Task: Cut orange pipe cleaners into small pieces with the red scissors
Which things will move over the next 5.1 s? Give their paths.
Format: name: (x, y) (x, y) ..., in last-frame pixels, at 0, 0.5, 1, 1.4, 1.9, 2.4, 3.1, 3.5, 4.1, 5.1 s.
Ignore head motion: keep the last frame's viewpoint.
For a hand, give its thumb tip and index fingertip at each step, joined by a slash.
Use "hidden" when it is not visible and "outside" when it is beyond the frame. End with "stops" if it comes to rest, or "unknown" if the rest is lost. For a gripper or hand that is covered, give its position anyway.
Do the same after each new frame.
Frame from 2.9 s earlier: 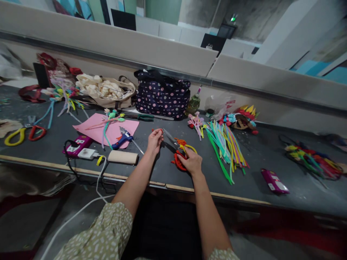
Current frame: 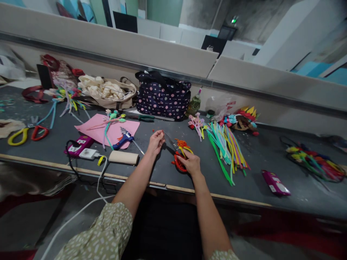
scissors with red and yellow handles: (178, 150) (180, 145) (180, 146) (181, 146) (195, 145) (196, 144) (192, 143) stops
short orange pipe cleaner: (163, 133) (158, 134) (158, 134) (158, 132) (178, 153) hidden hidden hidden hidden hidden
left hand: (164, 133)/(162, 132) (156, 130)/(153, 131) (155, 130)/(154, 130) (158, 131)/(158, 131) (179, 153)/(180, 153) (178, 148)/(179, 148) (179, 148)/(179, 145) (179, 147)/(179, 145) (178, 146)/(179, 146) (176, 146)/(178, 147)
right hand: (178, 155)/(180, 149) (179, 153)/(184, 145) (179, 152)/(185, 146) (180, 152)/(186, 146) (194, 148)/(196, 147) (195, 147)/(196, 147) (191, 147)/(192, 145) (188, 147)/(190, 146) stops

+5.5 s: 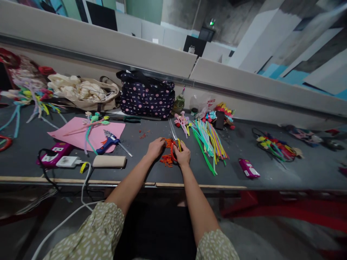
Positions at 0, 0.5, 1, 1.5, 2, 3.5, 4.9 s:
scissors with red and yellow handles: (176, 141) (176, 140) (175, 140) (174, 140) (174, 140) (169, 147) (168, 147)
short orange pipe cleaner: hidden hidden (166, 141) (166, 141) (166, 141) (153, 131) (152, 133)
left hand: (164, 145)/(166, 146) (165, 145)/(166, 146) (165, 144)/(168, 144) (165, 144)/(167, 145) (166, 144)/(167, 144) (153, 133)/(152, 131) (153, 134)/(151, 132)
right hand: (174, 145)/(176, 144) (174, 146)/(175, 144) (173, 146)/(175, 144) (173, 146)/(174, 145) (172, 146)/(175, 143) (170, 154)/(173, 147) (169, 152)/(171, 145)

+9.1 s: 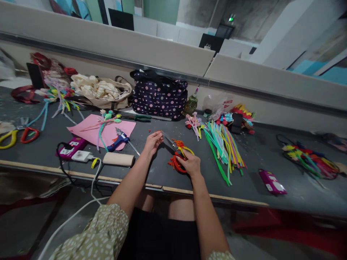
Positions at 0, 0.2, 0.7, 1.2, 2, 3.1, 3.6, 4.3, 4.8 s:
scissors with red and yellow handles: (177, 149) (176, 149) (176, 146) (188, 145) (194, 143) (177, 148) stops
short orange pipe cleaner: hidden hidden hidden hidden (175, 143) (161, 132) stops
left hand: (163, 134)/(161, 133) (163, 134)/(161, 133) (160, 133)/(159, 133) (165, 137)/(164, 136) (176, 149)/(178, 149) (161, 132)/(160, 132) stops
right hand: (177, 156)/(180, 150) (177, 156)/(179, 150) (176, 154)/(181, 146) (185, 149)/(191, 146) (193, 147)/(195, 147) (177, 155)/(181, 148) stops

